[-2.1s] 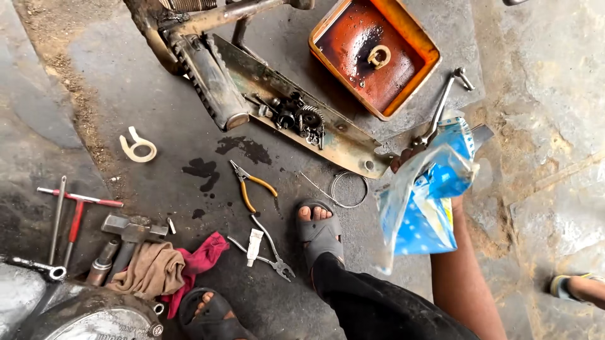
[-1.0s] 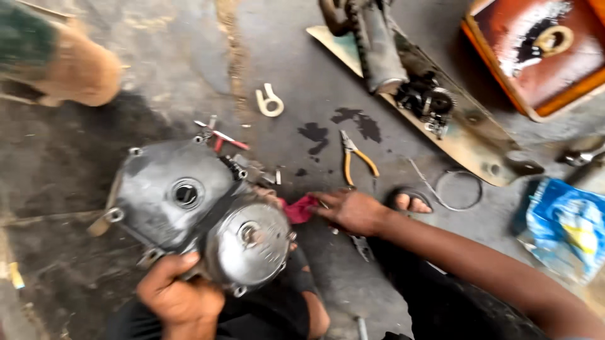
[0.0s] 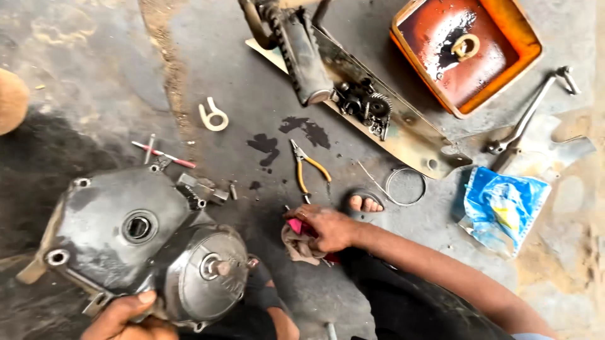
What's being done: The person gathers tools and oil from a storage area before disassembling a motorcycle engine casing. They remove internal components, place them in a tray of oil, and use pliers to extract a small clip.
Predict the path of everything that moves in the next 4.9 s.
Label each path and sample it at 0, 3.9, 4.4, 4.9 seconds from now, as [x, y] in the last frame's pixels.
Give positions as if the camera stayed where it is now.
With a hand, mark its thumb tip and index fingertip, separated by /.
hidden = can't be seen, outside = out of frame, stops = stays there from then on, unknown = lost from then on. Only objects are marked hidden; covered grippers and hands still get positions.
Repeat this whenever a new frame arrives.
grey metal engine cover: [151, 247] hidden [211, 251] [210, 249]
pink rag: [297, 227] [304, 199] stops
small metal washer: hidden [358, 165] [265, 269] [253, 268]
right hand: [308, 244]/[289, 216] [365, 167]/[372, 174] [278, 287]/[272, 276] [270, 284]/[247, 254]

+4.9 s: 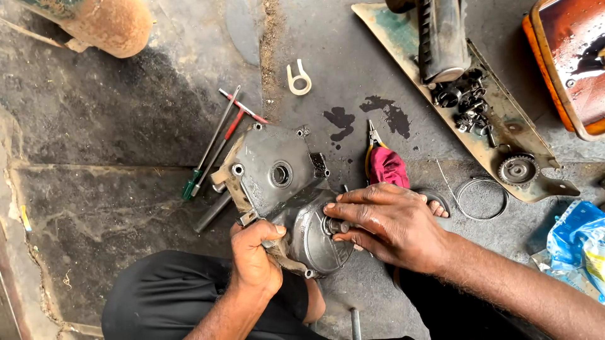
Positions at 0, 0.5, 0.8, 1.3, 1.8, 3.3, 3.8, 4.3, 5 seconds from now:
grey metal engine cover: [285, 196] [285, 195] [281, 193] [279, 191] [258, 190] [263, 190] [262, 192] [269, 191] [285, 190]
beige rag: hidden hidden hidden hidden [360, 221] [368, 198] stops
small metal washer: hidden hidden hidden hidden hidden hidden hidden [464, 149] [345, 222]
left hand: [272, 228]/[276, 206] [275, 231]/[277, 213] [278, 235]/[279, 220] [272, 233]/[267, 204] [245, 229]/[239, 210] [251, 234]/[243, 209] [252, 233]/[241, 207] [257, 231]/[251, 198] [269, 231]/[270, 214]
right hand: [342, 246]/[330, 210] [347, 241]/[336, 216] [346, 242]/[335, 215] [348, 242]/[341, 211] [368, 228]/[352, 213] [476, 134]/[488, 128] [502, 139]/[504, 135] [479, 155]/[476, 149] [357, 218]/[349, 210]

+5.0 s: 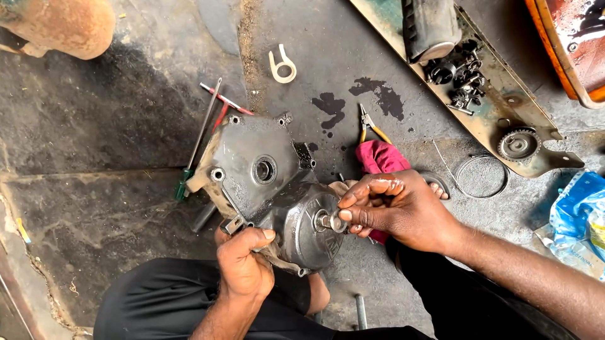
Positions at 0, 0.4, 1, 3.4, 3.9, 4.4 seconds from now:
grey metal engine cover: [274, 192] [275, 192] [275, 191] [242, 190] [244, 192] [247, 194]
small metal washer: [338, 222] [334, 222] [323, 220] hidden hidden hidden
left hand: [261, 236]/[261, 218] [261, 233]/[259, 215] [261, 233]/[261, 210] [226, 237]/[230, 224] unknown
right hand: [350, 218]/[341, 209] [350, 217]/[340, 208] [339, 242]/[329, 211] [476, 177]/[472, 173] [481, 203]/[482, 199] [455, 165]/[452, 163]

